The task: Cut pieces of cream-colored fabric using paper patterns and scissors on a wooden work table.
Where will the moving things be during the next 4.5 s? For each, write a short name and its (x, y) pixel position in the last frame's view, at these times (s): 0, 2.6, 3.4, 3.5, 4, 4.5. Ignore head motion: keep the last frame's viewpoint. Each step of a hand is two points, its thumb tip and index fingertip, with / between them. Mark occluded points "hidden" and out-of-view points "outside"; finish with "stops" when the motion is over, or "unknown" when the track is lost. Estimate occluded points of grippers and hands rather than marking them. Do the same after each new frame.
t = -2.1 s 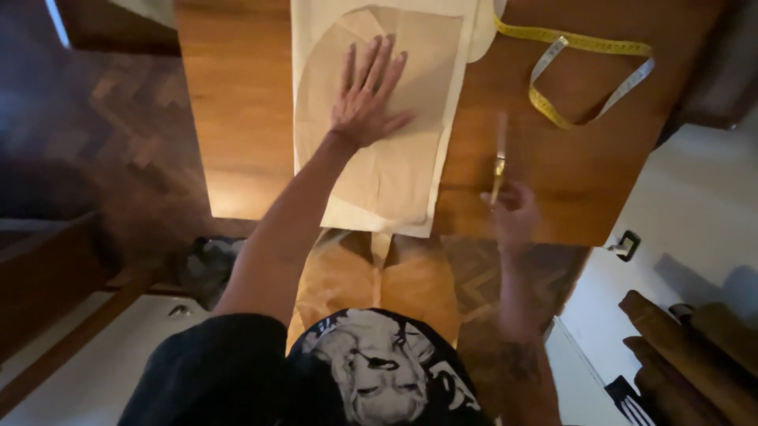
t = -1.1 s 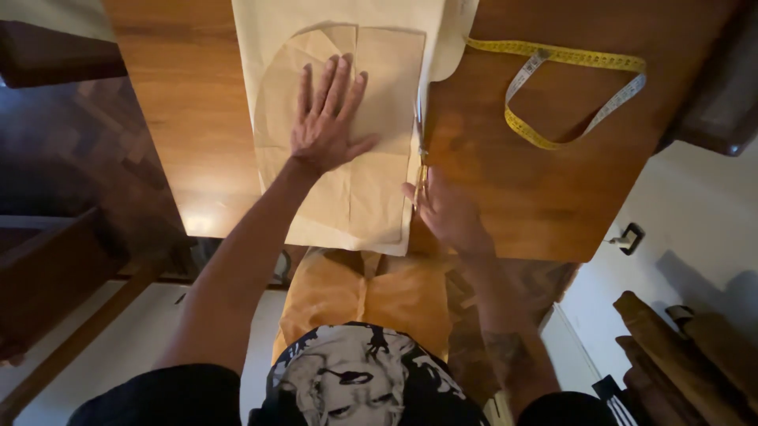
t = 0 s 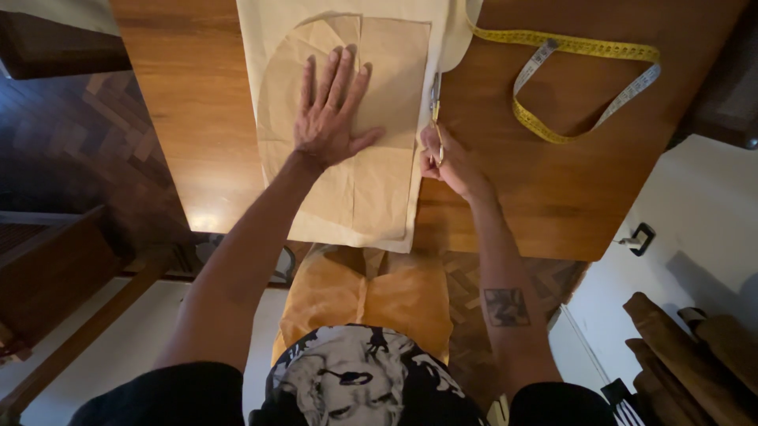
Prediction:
gold-handled scissors: (435, 114) hidden hidden (475, 2) (443, 34) (461, 33)
cream fabric: (349, 97) (344, 109) (339, 118) (337, 119) (335, 114) (335, 111)
yellow measuring tape: (580, 69) (580, 69) (580, 69) (580, 69) (581, 100) (588, 98)
left hand: (382, 130)/(364, 65) (274, 230)/(268, 221) (251, 216)/(243, 214) (246, 181)/(236, 183) (234, 12)/(225, 16) (219, 12)/(214, 15)

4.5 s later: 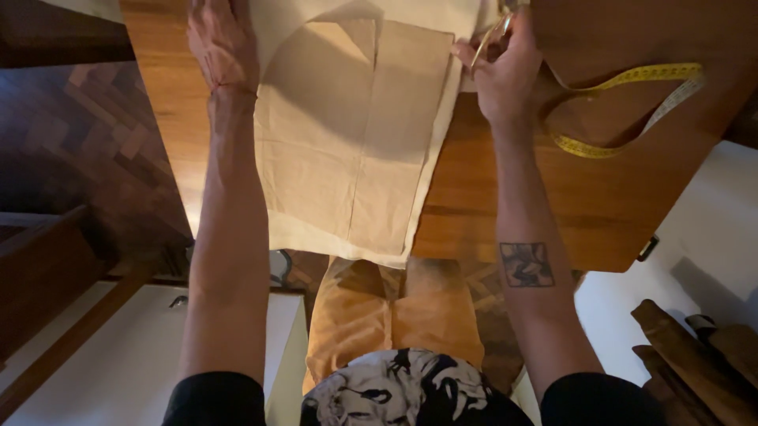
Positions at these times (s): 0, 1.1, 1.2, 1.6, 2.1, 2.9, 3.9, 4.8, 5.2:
gold-handled scissors: (502, 21) (517, 84) (502, 122) (468, 167) (434, 251) (444, 257) (445, 167) (451, 145) (453, 139)
cream fabric: (359, 104) (363, 108) (360, 108) (358, 113) (355, 127) (350, 118) (363, 113) stops
left hand: outside (272, 142)/(259, 142) (274, 161)/(262, 158) (259, 170)/(254, 170) (275, 235)/(260, 230) (272, 232)/(254, 218) (436, 186)/(436, 133) (432, 184)/(432, 124) (432, 181)/(432, 124)
right hand: (452, 47)/(494, 13) (463, 98)/(503, 85) (453, 134)/(489, 130) (427, 180)/(456, 179) (408, 265)/(432, 266) (414, 266)/(433, 270) (439, 186)/(422, 200) (439, 163)/(435, 183) (439, 158)/(438, 177)

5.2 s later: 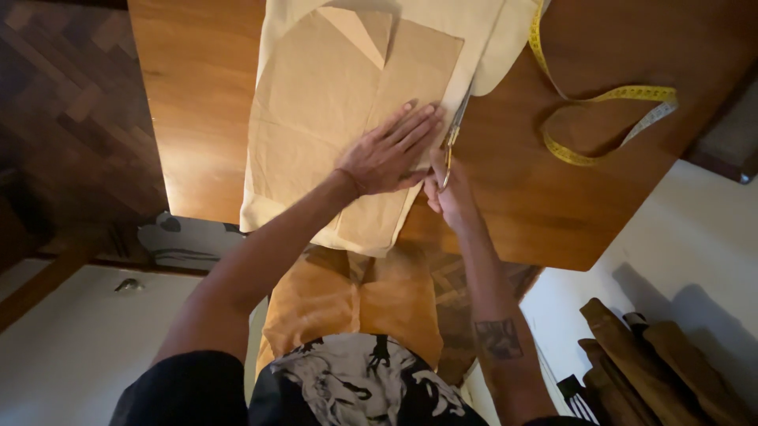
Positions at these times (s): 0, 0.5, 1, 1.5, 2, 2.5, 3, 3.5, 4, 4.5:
gold-handled scissors: (452, 135) (455, 125) (461, 109) (464, 100) (466, 98) (463, 131) (438, 232) (421, 247) (428, 240) (439, 210)
left hand: (432, 174)/(438, 117) (431, 175)/(441, 118) (428, 176)/(438, 120) (427, 173)/(437, 119) (427, 175)/(437, 119) (426, 178)/(438, 121) (364, 218)/(369, 185) (295, 213)/(262, 175) (307, 200)/(282, 157) (373, 108)/(377, 57)
right hand: (437, 152)/(432, 171) (444, 141)/(432, 157) (449, 128)/(436, 142) (451, 117)/(437, 132) (452, 113)/(445, 136) (463, 150)/(447, 169) (399, 244)/(428, 235) (375, 255)/(415, 256) (388, 245)/(422, 251) (403, 212)/(434, 204)

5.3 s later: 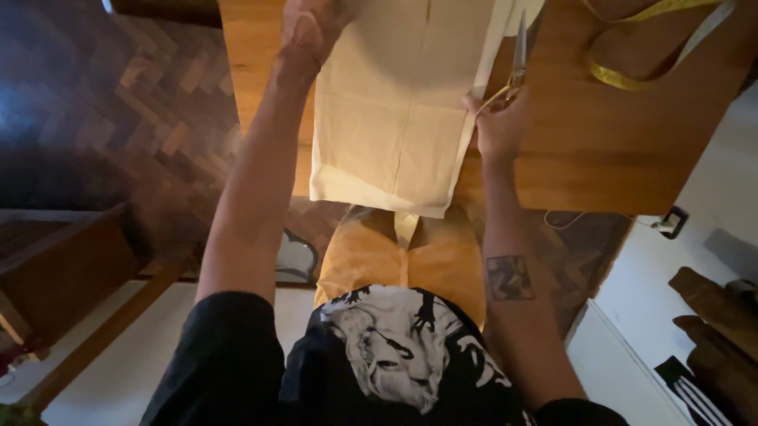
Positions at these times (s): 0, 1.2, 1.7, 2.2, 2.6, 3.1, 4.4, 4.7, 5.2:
gold-handled scissors: (516, 78) (513, 86) (513, 85) (512, 89) (509, 87) (511, 85) (540, 58) (556, 44) (569, 7)
brown paper pattern: (397, 89) (399, 88) (399, 87) (399, 83) (413, 84) stops
left hand: (335, 11)/(337, 7) (340, 22)/(332, 11) (333, 18)/(325, 13) (372, 76)/(385, 4) (433, 65)/(419, 6) (446, 65)/(428, 6) (449, 52)/outside (451, 57)/(452, 1) (451, 55)/outside
right hand: (465, 100)/(501, 91) (466, 101)/(495, 100) (467, 101)/(498, 98) (463, 99)/(500, 100) (462, 100)/(497, 99) (460, 102)/(497, 101) (552, 65)/(541, 99) (571, 49)/(563, 84) (583, 25)/(603, 36)

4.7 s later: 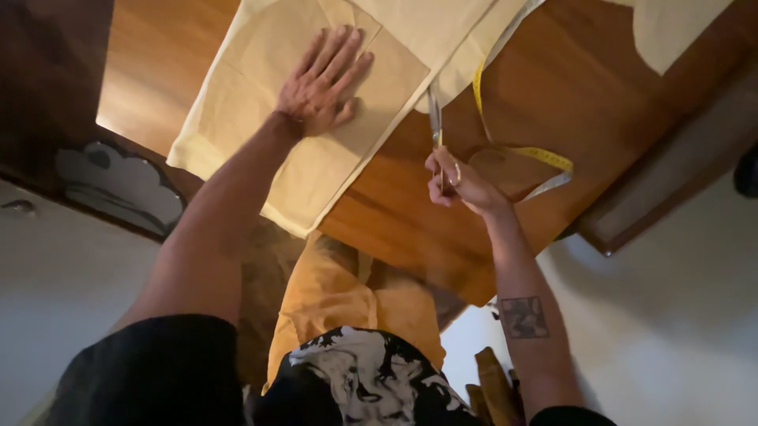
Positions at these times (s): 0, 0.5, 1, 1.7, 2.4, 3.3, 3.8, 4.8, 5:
gold-handled scissors: (437, 137) (460, 112) (479, 104) (482, 93) (483, 94) (476, 90) (468, 80) (457, 70) (452, 60)
right hand: (444, 149)/(432, 172) (463, 134)/(474, 150) (485, 125)/(496, 136) (489, 115)/(502, 126) (489, 118)/(502, 124) (481, 114)/(500, 121) (474, 100)/(493, 111) (458, 92)/(477, 100) (455, 81)/(478, 91)

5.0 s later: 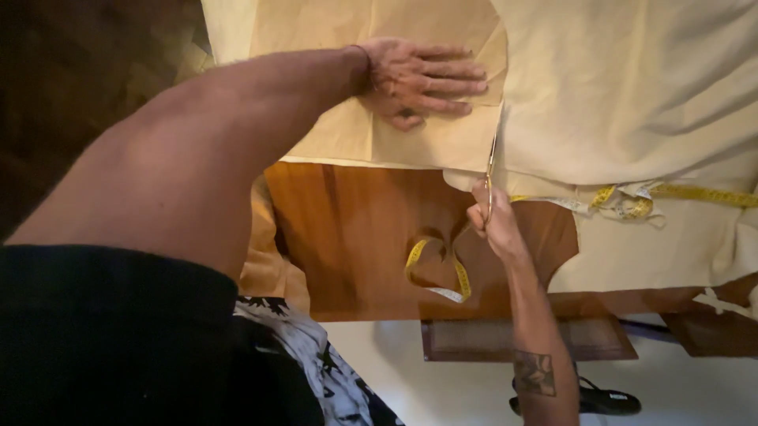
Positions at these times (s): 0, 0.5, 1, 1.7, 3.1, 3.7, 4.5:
gold-handled scissors: (490, 168) (493, 165) (496, 150) (502, 136) (512, 112) (516, 92) (525, 69)
right hand: (478, 184)/(479, 204) (482, 181)/(477, 196) (491, 170)/(483, 187) (494, 158)/(493, 179) (502, 134)/(504, 154) (509, 112)/(519, 138) (523, 95)/(539, 115)

